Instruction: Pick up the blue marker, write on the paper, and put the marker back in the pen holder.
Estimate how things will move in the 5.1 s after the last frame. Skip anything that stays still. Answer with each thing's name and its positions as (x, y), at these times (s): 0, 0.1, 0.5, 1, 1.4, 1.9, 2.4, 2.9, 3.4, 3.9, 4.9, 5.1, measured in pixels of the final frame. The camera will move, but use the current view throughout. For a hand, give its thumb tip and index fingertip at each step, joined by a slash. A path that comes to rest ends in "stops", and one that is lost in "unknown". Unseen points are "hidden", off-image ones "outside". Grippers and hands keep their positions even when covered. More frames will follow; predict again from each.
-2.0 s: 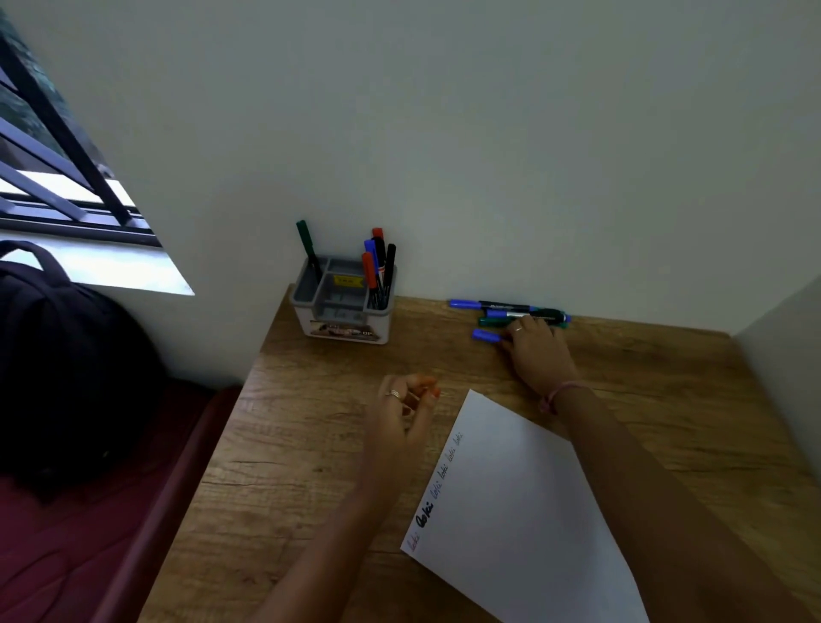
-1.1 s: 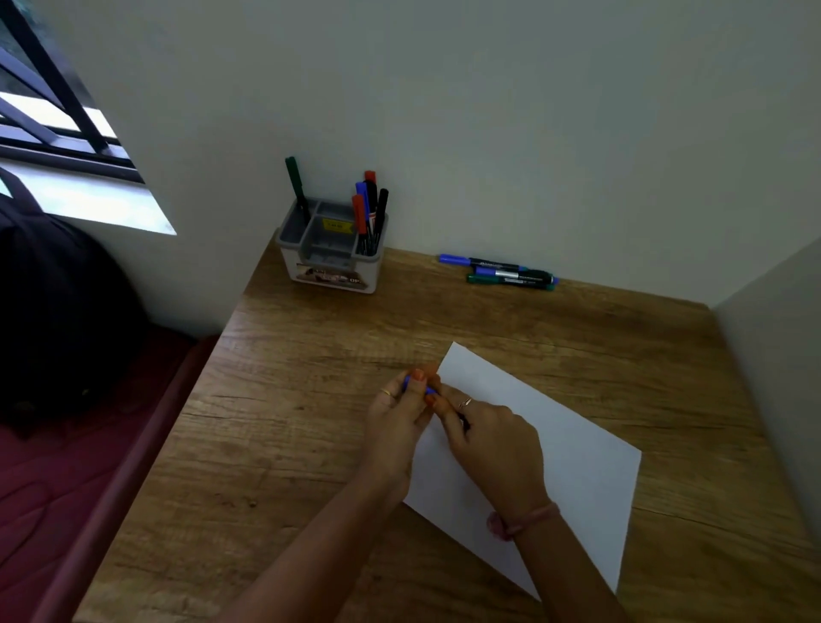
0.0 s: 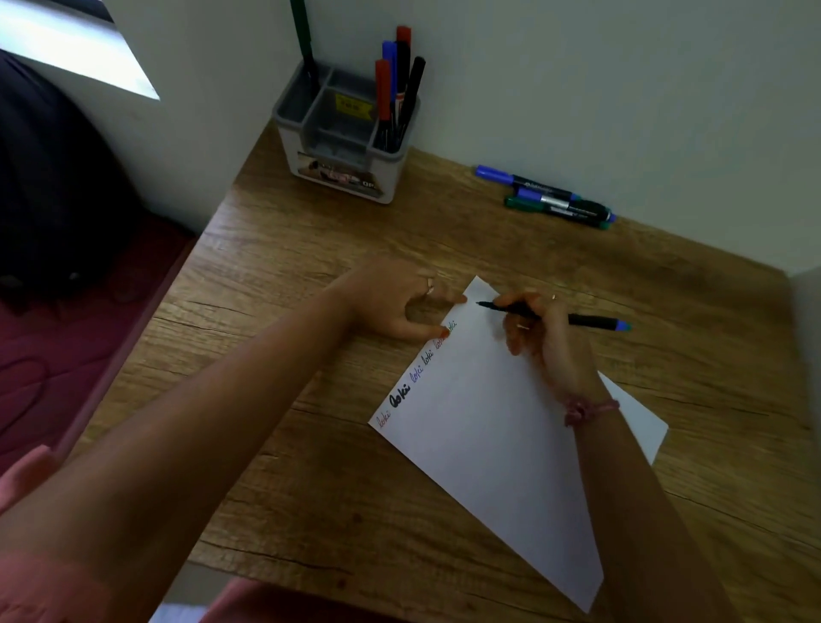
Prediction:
slim blue marker: (557, 316) (548, 311) (526, 282) (521, 290) (522, 291) (524, 288) (527, 285) (530, 284) (537, 279) (514, 374) (468, 330) (459, 314)
slim blue marker cap: hidden hidden hidden hidden hidden hidden hidden hidden (397, 266) (416, 304) (411, 298) (400, 281)
left hand: (448, 324)/(470, 286) (448, 325)/(468, 282) (444, 305)/(463, 290) (446, 307)/(464, 290) (447, 306)/(461, 290) (450, 305)/(462, 293) (449, 304)/(463, 292) (448, 308)/(464, 291) (411, 235)/(437, 229) (408, 291)/(418, 273) (414, 284)/(413, 266) (406, 274)/(401, 250)
right hand: (531, 289)/(496, 304) (519, 289)/(487, 295) (473, 308)/(469, 301) (467, 309)/(464, 309) (467, 307)/(465, 306) (469, 302)/(467, 305) (472, 300)/(472, 301) (474, 299)/(473, 296) (492, 287)/(485, 282) (482, 364)/(484, 359) (458, 320)/(453, 319) (450, 303)/(443, 300)

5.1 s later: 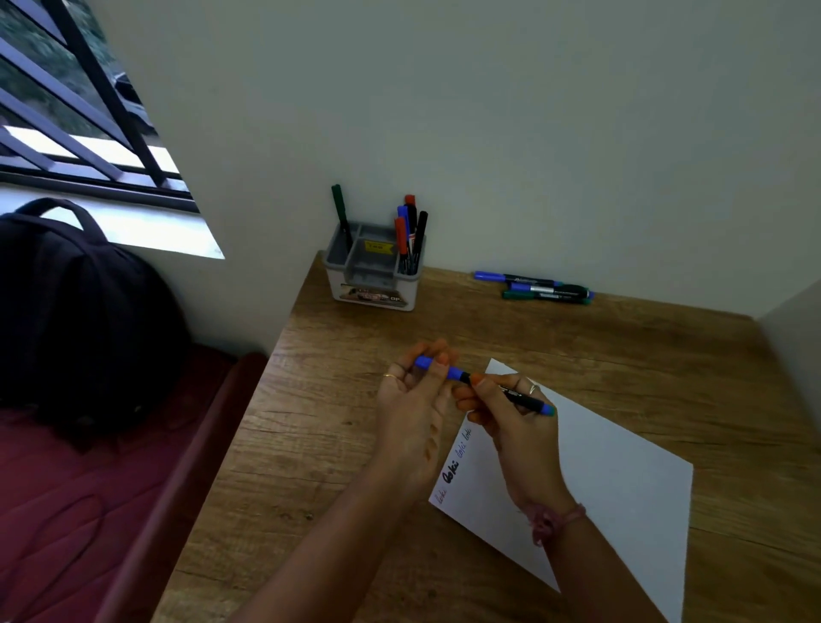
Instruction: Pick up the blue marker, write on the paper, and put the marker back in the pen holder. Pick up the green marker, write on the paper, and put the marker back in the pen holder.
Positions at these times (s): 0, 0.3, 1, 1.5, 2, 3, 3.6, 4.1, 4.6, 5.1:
slim blue marker: (486, 387) (415, 302) (331, 218) (345, 224) stops
green marker: (545, 297) (545, 297) (545, 297) (545, 297) (545, 297) (519, 356) (548, 378) (583, 378) (570, 384) (635, 361)
slim blue marker cap: (437, 367) (375, 288) (318, 192) (341, 203) stops
green marker cap: (516, 294) (516, 294) (516, 294) (516, 294) (516, 294) (507, 360) (532, 394) (554, 403) (516, 391) (485, 380)
left hand: (443, 361)/(435, 344) (382, 274)/(370, 255) (324, 192)/(311, 174) (346, 213)/(319, 189) (367, 239)/(363, 230) (478, 335)/(481, 329) (535, 391)/(516, 361) (551, 406)/(552, 405) (555, 399)/(549, 412) (546, 470)/(528, 503)
right hand: (479, 378)/(473, 376) (466, 388)/(484, 362) (496, 388)/(499, 361) (497, 388)/(501, 361) (501, 379)/(500, 360) (523, 304)/(517, 295) (556, 327)/(553, 325) (560, 363)/(542, 387) (549, 372)/(539, 408) (634, 336)/(622, 357)

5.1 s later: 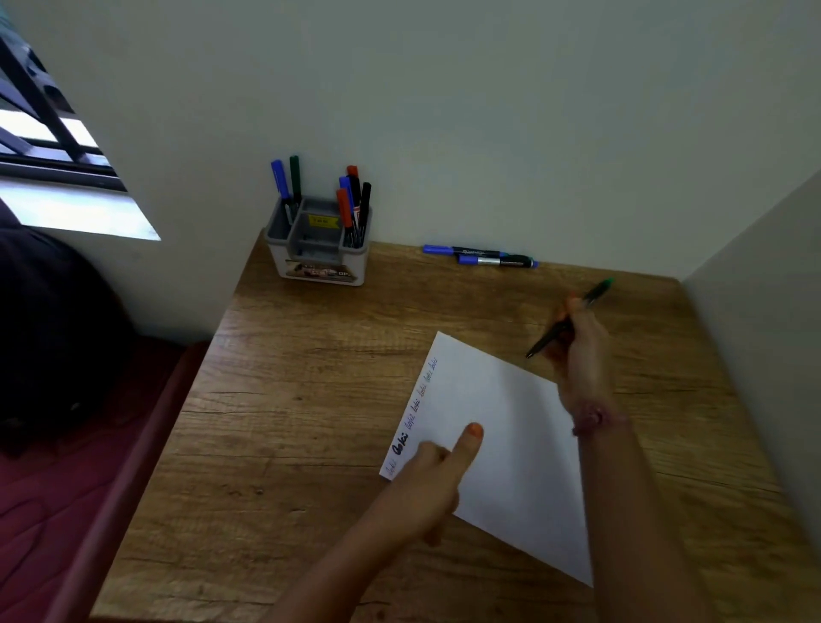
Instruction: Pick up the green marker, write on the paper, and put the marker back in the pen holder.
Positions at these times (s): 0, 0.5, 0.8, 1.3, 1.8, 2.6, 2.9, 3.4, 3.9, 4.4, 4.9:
green marker: (568, 320) (499, 352) (495, 346) (481, 321) (478, 322) (481, 318) (482, 318) (482, 318) (485, 313) (483, 338) (424, 343)
green marker cap: (433, 348) (407, 342) (404, 345) (403, 342) (403, 343) (404, 344) (403, 344) (404, 344) (404, 317) (389, 335) (368, 321)
left hand: (482, 422)/(471, 457) (419, 339)/(418, 330) (427, 347)/(433, 335) (425, 341)/(436, 330) (425, 342)/(435, 332) (425, 343)/(434, 332) (425, 343)/(434, 332) (426, 343)/(436, 331) (406, 317)/(412, 315) (395, 335)/(403, 331) (376, 321)/(387, 312)
right hand: (566, 295)/(554, 315) (482, 343)/(462, 346) (458, 358)/(453, 349) (447, 341)/(453, 345) (443, 341)/(448, 345) (446, 338)/(448, 339) (447, 338)/(449, 336) (449, 338)/(450, 333) (455, 314)/(449, 314) (456, 326)/(458, 333) (434, 343)/(409, 321)

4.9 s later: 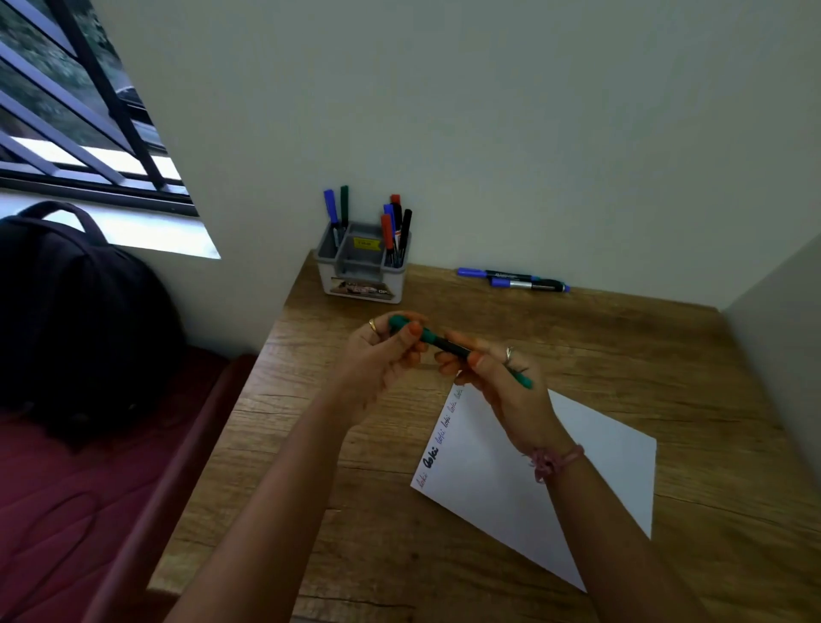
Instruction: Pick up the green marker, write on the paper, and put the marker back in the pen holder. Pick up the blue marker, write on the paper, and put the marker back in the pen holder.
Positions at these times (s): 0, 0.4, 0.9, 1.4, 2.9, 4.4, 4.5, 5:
green marker: (460, 352) (438, 342) (406, 300) (303, 191) (330, 223) stops
thick blue permanent marker: (530, 285) (530, 285) (530, 285) (530, 285) (530, 285) (490, 463) (571, 410) (542, 443)
green marker cap: (410, 329) (401, 308) (382, 264) (283, 161) (325, 210) stops
wide blue marker cap: (500, 283) (500, 283) (500, 283) (500, 283) (500, 283) (447, 490) (414, 501) (414, 396)
left hand: (417, 330)/(426, 323) (404, 305)/(405, 284) (385, 262)/(390, 244) (288, 161)/(283, 145) (478, 380)/(474, 350) (466, 495)/(454, 487) (443, 495)/(431, 515) (431, 422)/(426, 388)
right hand: (470, 351)/(447, 331) (447, 351)/(440, 345) (423, 367)/(425, 350) (465, 387)/(463, 365) (519, 303)/(514, 287) (499, 457)/(483, 448) (566, 410)/(546, 401) (530, 415)/(500, 405)

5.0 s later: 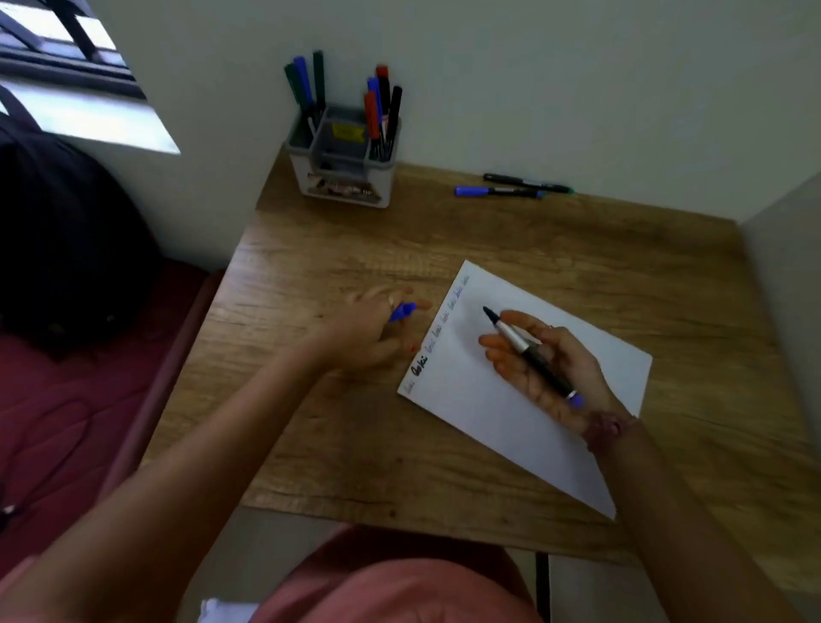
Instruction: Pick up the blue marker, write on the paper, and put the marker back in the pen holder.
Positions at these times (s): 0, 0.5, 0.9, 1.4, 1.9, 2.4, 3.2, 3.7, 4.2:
thick blue permanent marker: (535, 358) (497, 388) (469, 364) (464, 370) (467, 369) (468, 369) (467, 363) (500, 316) (470, 279)
wide blue marker cap: (403, 311) (410, 314) (410, 314) (410, 315) (410, 315) (409, 314) (411, 314) (396, 294) (395, 297)
left hand: (419, 336)/(415, 301) (422, 355)/(423, 296) (422, 355)/(428, 300) (421, 356)/(427, 300) (421, 356)/(427, 298) (421, 357)/(428, 297) (423, 357)/(429, 297) (407, 305)/(397, 314) (406, 318)/(402, 317)
right hand: (525, 330)/(494, 319) (454, 390)/(445, 374) (430, 389)/(426, 380) (424, 393)/(423, 384) (424, 390)/(425, 382) (426, 386)/(426, 379) (428, 380)/(427, 373) (457, 323)/(457, 320) (440, 278)/(440, 276)

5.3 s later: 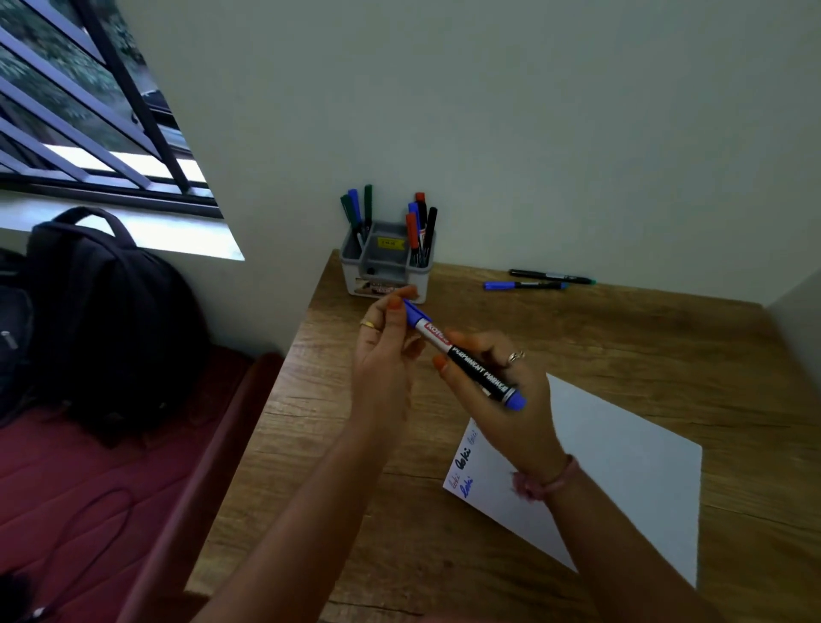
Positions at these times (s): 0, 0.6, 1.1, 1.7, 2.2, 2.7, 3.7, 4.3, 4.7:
thick blue permanent marker: (463, 356) (462, 343) (319, 217) (351, 236) (351, 234) (351, 234) (351, 234) (351, 234) hidden
slim blue marker: (525, 285) (525, 285) (525, 285) (525, 285) (518, 286) (497, 302) (535, 398) (537, 447) (527, 433)
wide blue marker cap: (413, 313) (414, 302) (282, 191) (346, 214) (349, 218) (349, 218) (349, 218) hidden hidden
slim blue marker cap: (498, 285) (498, 285) (498, 285) (498, 285) (499, 285) (475, 293) hidden (442, 393) (440, 392)
left hand: (402, 303)/(421, 294) (405, 296)/(416, 278) (298, 199)/(279, 179) (352, 216)/(334, 192) (411, 280)/(395, 255) (450, 320)/(440, 297) (456, 405)/(447, 397) (461, 422)/(481, 399) (464, 426)/(480, 399)
right hand: (443, 362)/(444, 334) (432, 338)/(439, 321) (481, 372)/(486, 351) (481, 370)/(483, 353) (523, 283)/(518, 270) (488, 296)/(481, 280) (526, 413)/(494, 404) (489, 457)/(480, 444) (483, 455)/(481, 453)

